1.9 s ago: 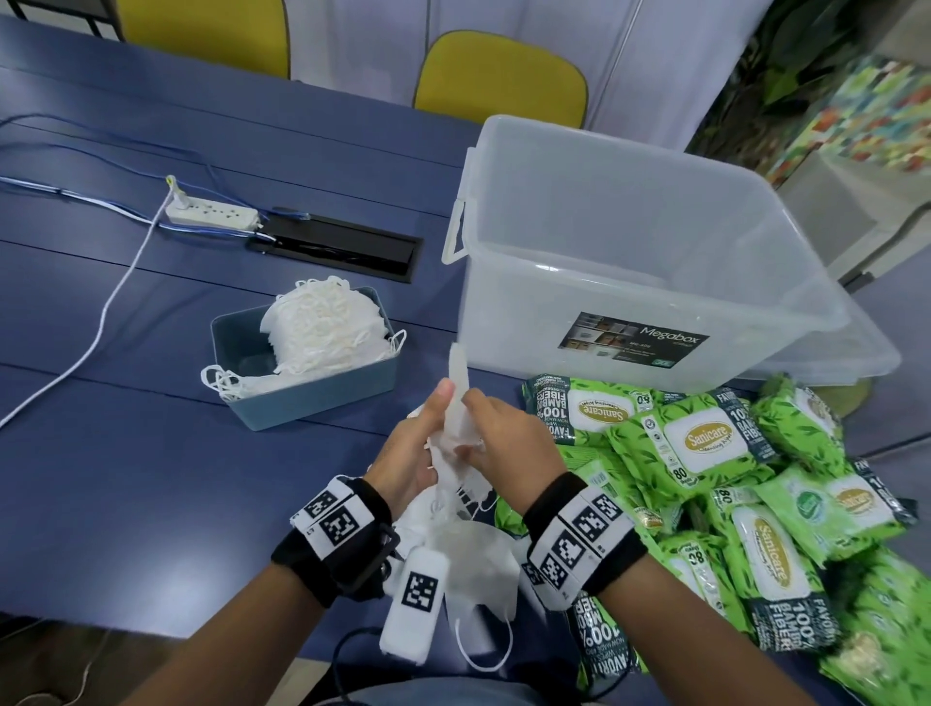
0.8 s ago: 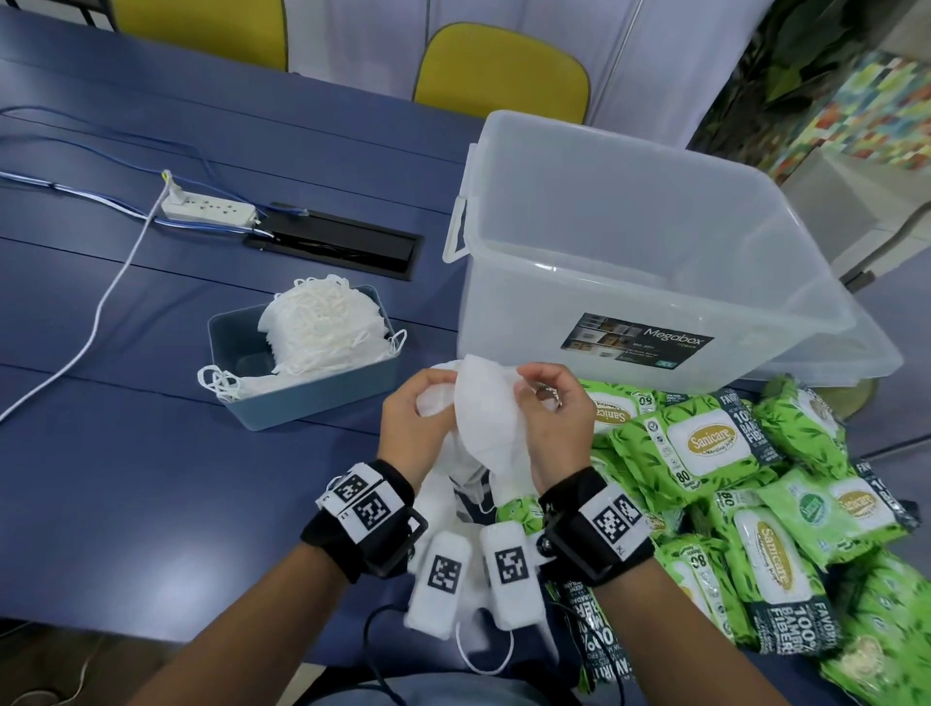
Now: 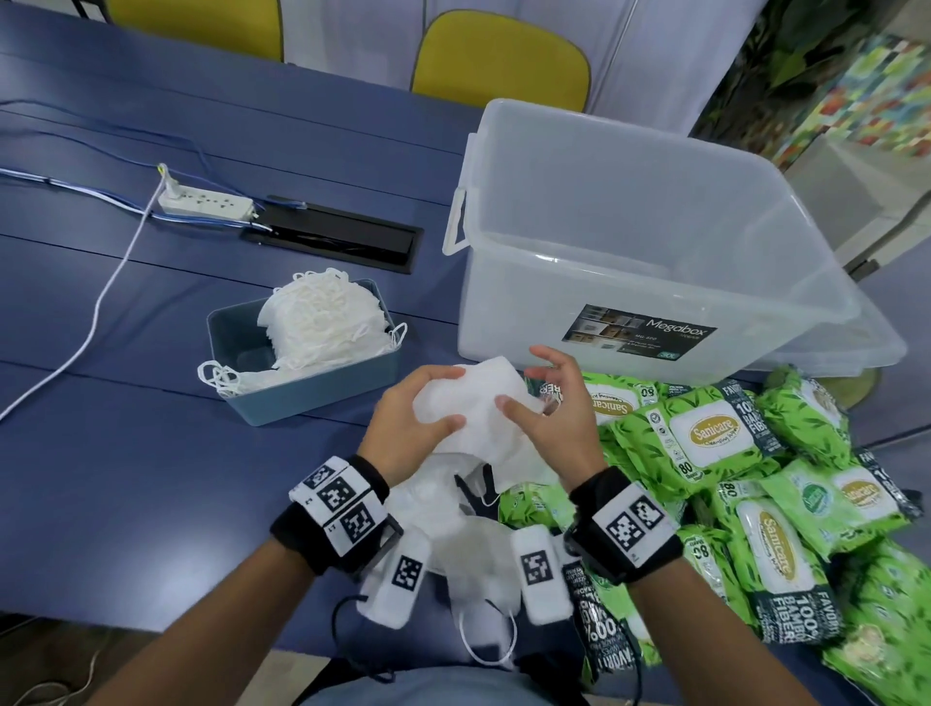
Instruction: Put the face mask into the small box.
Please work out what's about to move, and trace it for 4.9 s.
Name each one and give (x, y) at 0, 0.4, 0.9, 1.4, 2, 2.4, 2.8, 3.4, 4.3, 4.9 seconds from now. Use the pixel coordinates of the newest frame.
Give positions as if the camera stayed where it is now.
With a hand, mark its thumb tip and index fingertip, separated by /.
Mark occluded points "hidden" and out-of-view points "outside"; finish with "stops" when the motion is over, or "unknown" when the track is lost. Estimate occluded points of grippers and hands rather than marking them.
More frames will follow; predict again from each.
stack of white face masks: (473, 408) (457, 394) (470, 393) (440, 393) (432, 408) (437, 412) (408, 438) (354, 472) (380, 464) (278, 480)
left hand: (464, 418)/(465, 377) (431, 363)/(447, 353) (428, 338)/(459, 356) (451, 392)/(398, 332) (436, 409)/(423, 361) (436, 418)/(430, 388) (403, 428)/(386, 396) (351, 453)/(367, 452) (368, 458)/(347, 391) (251, 486)/(276, 449)
right hand: (498, 400)/(529, 351) (553, 354)/(552, 379) (498, 380)/(501, 383) (450, 395)/(476, 353) (435, 411)/(461, 346) (449, 417)/(449, 396) (429, 446)/(444, 442) (508, 422)/(517, 411) (442, 378)/(449, 376) (466, 402)/(473, 402)

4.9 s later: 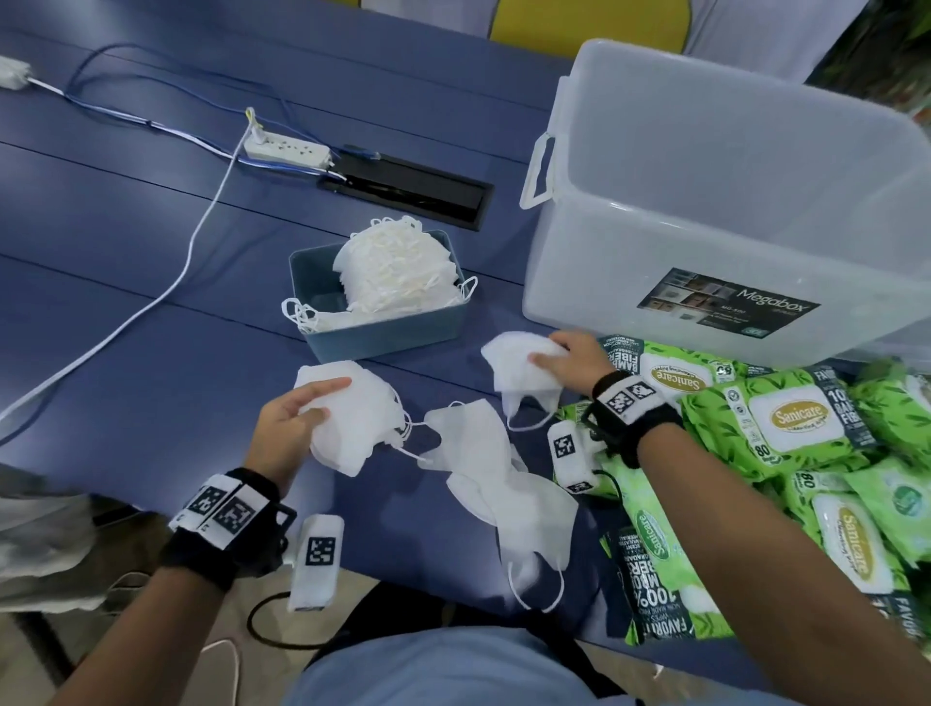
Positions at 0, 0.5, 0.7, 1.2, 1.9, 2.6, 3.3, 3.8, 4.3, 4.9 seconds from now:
stack of white face masks: (349, 415) (313, 413) (299, 413) (317, 405) (345, 400) (349, 425) (327, 414) (299, 409) (315, 411) (334, 408)
loose bunch of white face masks: (499, 485) (499, 485) (499, 485) (470, 458) (553, 436) (533, 516) (473, 458) (485, 447) (499, 450) (502, 468)
left hand: (325, 417)/(349, 385) (285, 420)/(304, 382) (271, 419)/(288, 378) (288, 410)/(305, 371) (319, 401)/(339, 362) (321, 427)/(341, 388) (297, 418)/(319, 380) (266, 418)/(288, 378) (283, 417)/(302, 377) (304, 413)/(326, 377)
right hand: (530, 362)/(537, 361) (447, 380)/(498, 391) (435, 373)/(458, 380) (485, 445)/(501, 430) (567, 377)/(568, 370) (532, 515)/(532, 518) (491, 435)/(491, 432) (508, 409)/(501, 408) (508, 394)/(500, 401) (516, 440)/(491, 438)

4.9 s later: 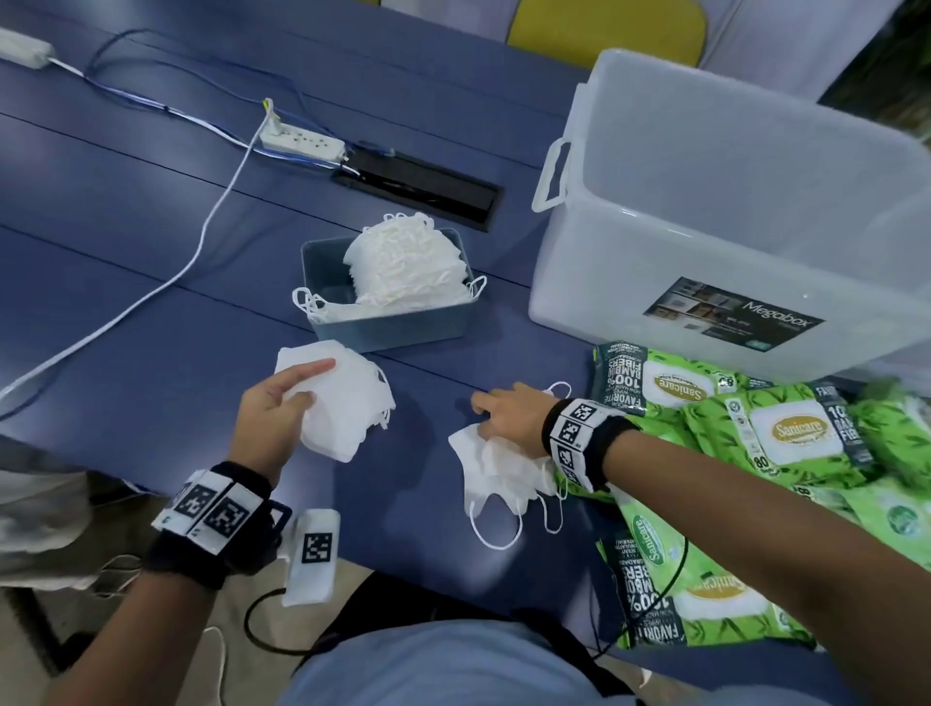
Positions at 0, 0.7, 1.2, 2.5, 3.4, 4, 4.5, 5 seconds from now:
stack of white face masks: (339, 397) (331, 400) (337, 407) (545, 405) (536, 396) (515, 368) (548, 385) (533, 377)
loose bunch of white face masks: (502, 466) (464, 432) (457, 444) (559, 415) (674, 354) (624, 330) (566, 370) (628, 350)
left hand: (309, 401)/(333, 366) (308, 394)/(329, 364) (315, 392)/(336, 369) (551, 368)/(548, 394) (536, 377)/(542, 375) (508, 325)/(519, 344) (551, 332)/(567, 349) (523, 359)/(539, 361)
right hand: (517, 439)/(491, 436) (478, 420)/(490, 415) (467, 439)/(478, 428) (572, 362)/(564, 357) (669, 296)/(656, 299) (645, 316)/(654, 306) (562, 346)/(549, 324) (633, 316)/(612, 332)

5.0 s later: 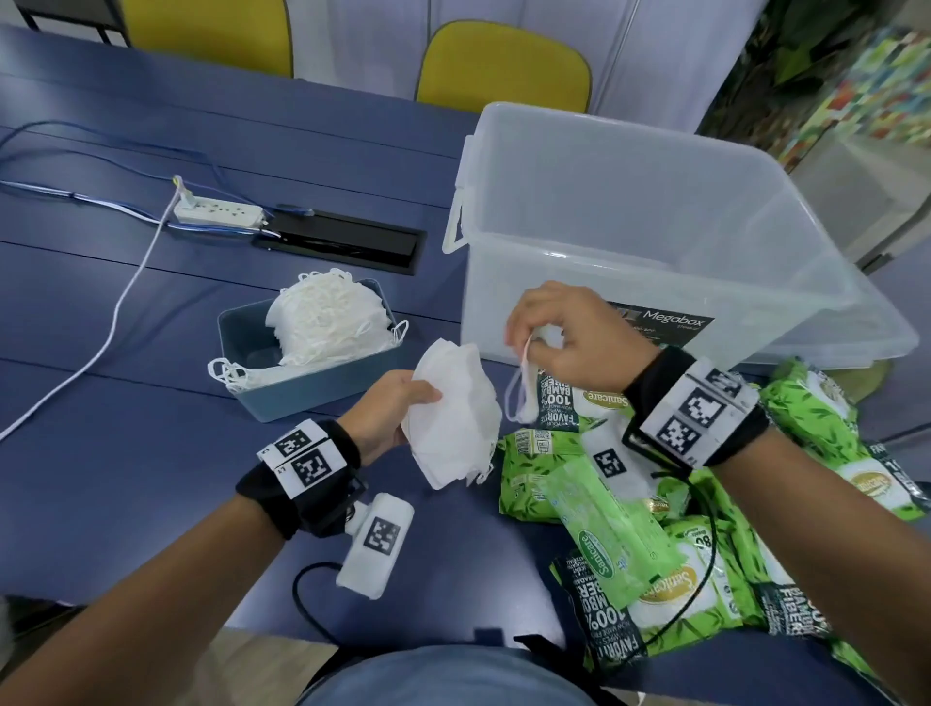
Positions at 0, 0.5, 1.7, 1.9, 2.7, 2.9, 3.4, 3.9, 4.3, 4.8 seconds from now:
stack of white face masks: (454, 413) (463, 417) (394, 284) (382, 226) (308, 271) (305, 289) (288, 303) (274, 306) (284, 299) (304, 304)
loose bunch of white face masks: (529, 376) (475, 400) hidden hidden hidden hidden hidden hidden hidden hidden
left hand: (443, 397)/(457, 397) (464, 357)/(483, 384) (334, 291)/(282, 223) (333, 356)/(275, 256) (346, 356)/(340, 301) (331, 392)/(327, 345) (328, 413)/(330, 356) (321, 412)/(331, 342) (333, 367)/(343, 302) (342, 369)/(346, 304)
right hand: (529, 343)/(512, 361) (453, 383)/(460, 349) (397, 282)/(404, 261) (378, 214)/(392, 197) (334, 281)/(314, 260) (333, 291)/(307, 284) (303, 304)/(286, 315) (299, 311)/(289, 307) (302, 299)/(312, 303) (336, 301)/(336, 308)

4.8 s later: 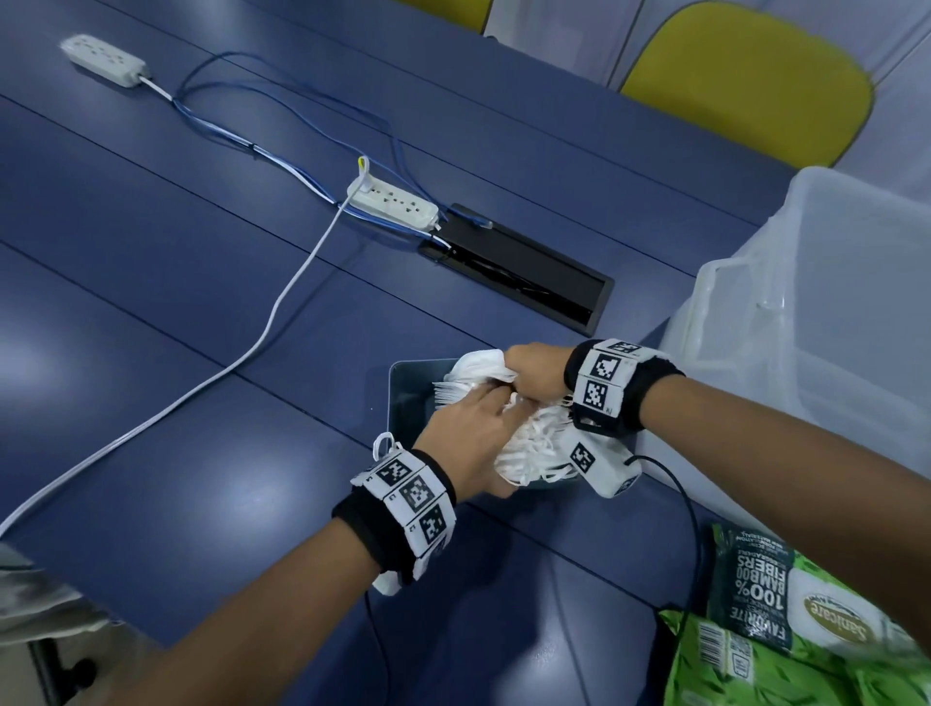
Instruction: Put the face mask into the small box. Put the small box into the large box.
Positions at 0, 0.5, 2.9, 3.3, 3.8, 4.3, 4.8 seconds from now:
small teal box: (463, 422) (463, 422) outside outside outside outside outside
left hand: (514, 479)/(535, 393) (514, 498)/(510, 356) unknown

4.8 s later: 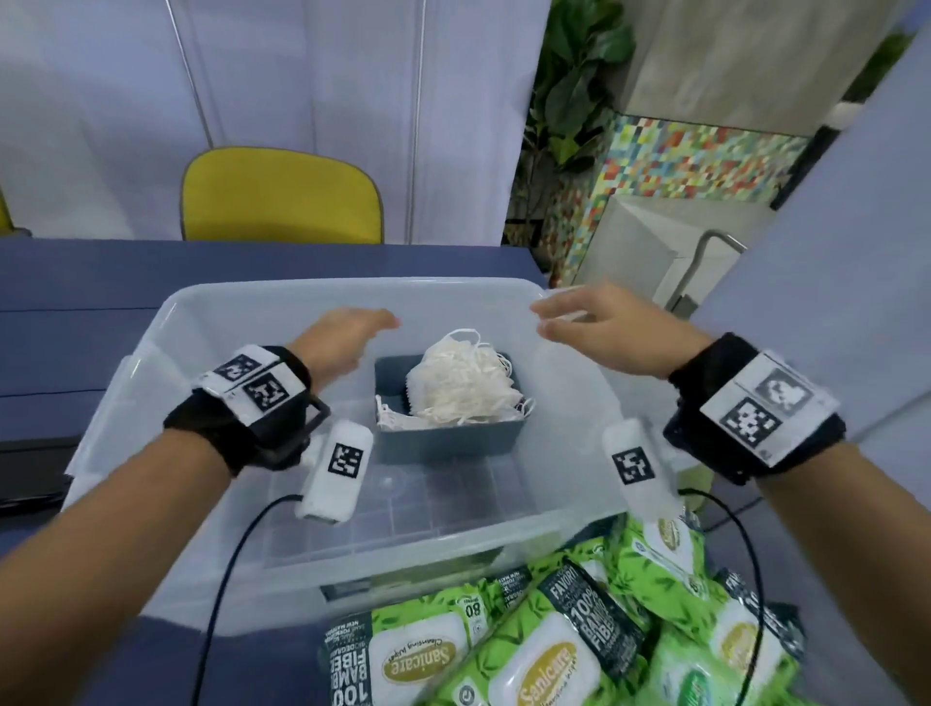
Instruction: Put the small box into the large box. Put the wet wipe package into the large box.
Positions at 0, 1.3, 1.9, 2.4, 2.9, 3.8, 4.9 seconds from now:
green wet wipe package: (545, 662) (531, 644) (540, 674) (494, 490) (471, 423) (482, 460) (388, 492)
green wet wipe package: (662, 560) (662, 560) (663, 564) (654, 548) (691, 551) (597, 319) (458, 474)
left hand: (411, 317)/(401, 329) (546, 682)/(493, 617) outside/(498, 611) (584, 582)/(450, 398) (469, 458)/(473, 358) (477, 491)/(467, 422) (379, 459)/(400, 438)
right hand: (532, 318)/(526, 307) outside (673, 533)/(676, 555) (641, 532)/(642, 537) (677, 544)/(703, 557) (628, 394)/(649, 282) (493, 483)/(435, 417)

